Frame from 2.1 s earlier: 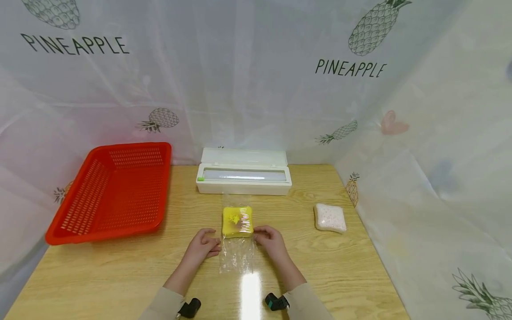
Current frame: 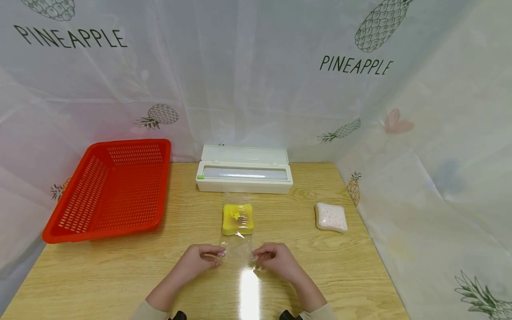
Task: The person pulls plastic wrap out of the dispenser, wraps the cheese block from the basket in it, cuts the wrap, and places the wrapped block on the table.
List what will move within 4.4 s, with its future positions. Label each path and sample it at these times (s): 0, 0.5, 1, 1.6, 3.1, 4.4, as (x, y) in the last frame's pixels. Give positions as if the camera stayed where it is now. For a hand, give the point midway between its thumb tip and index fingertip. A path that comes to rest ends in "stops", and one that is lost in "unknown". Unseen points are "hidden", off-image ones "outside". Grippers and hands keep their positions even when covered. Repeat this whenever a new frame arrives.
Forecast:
clear plastic wrap sheet: (238, 231) (239, 219) (239, 213) (239, 214) (237, 216) (240, 219)
left hand: (222, 261) (223, 232) (225, 211) (225, 210) (234, 221) (232, 221)
right hand: (256, 263) (256, 235) (255, 213) (253, 213) (241, 222) (251, 231)

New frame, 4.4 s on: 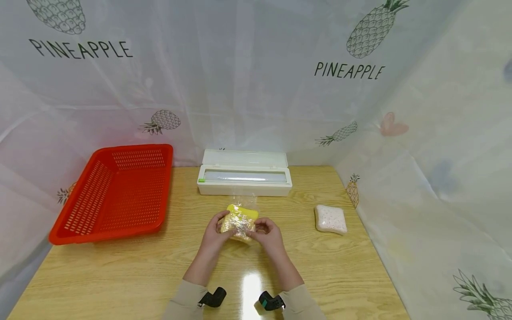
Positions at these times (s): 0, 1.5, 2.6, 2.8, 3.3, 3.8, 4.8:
yellow cheese block: (239, 223) (233, 240) (244, 214) stops
clear plastic wrap sheet: (240, 220) (233, 243) (244, 226) stops
left hand: (232, 222) (234, 224) (231, 244) (230, 247) (233, 250) stops
right hand: (250, 231) (244, 232) (259, 219) (261, 217) (260, 220) (258, 241) (257, 254)

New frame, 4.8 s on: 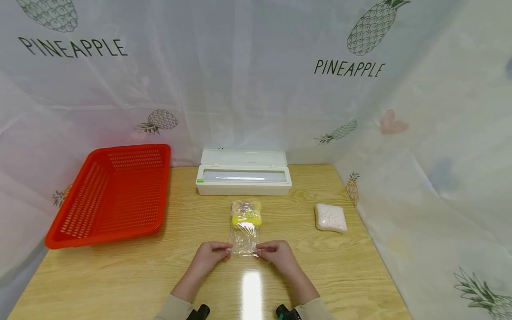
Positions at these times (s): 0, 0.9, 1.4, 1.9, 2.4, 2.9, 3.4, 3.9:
clear plastic wrap sheet: (245, 230) (246, 213) (245, 207) (246, 212) (246, 214) (247, 214) stops
left hand: (231, 253) (233, 219) (234, 207) (235, 214) (244, 221) (243, 223) (240, 221) (239, 207)
right hand: (258, 255) (261, 220) (259, 208) (258, 217) (249, 221) (249, 219) (251, 222) (258, 208)

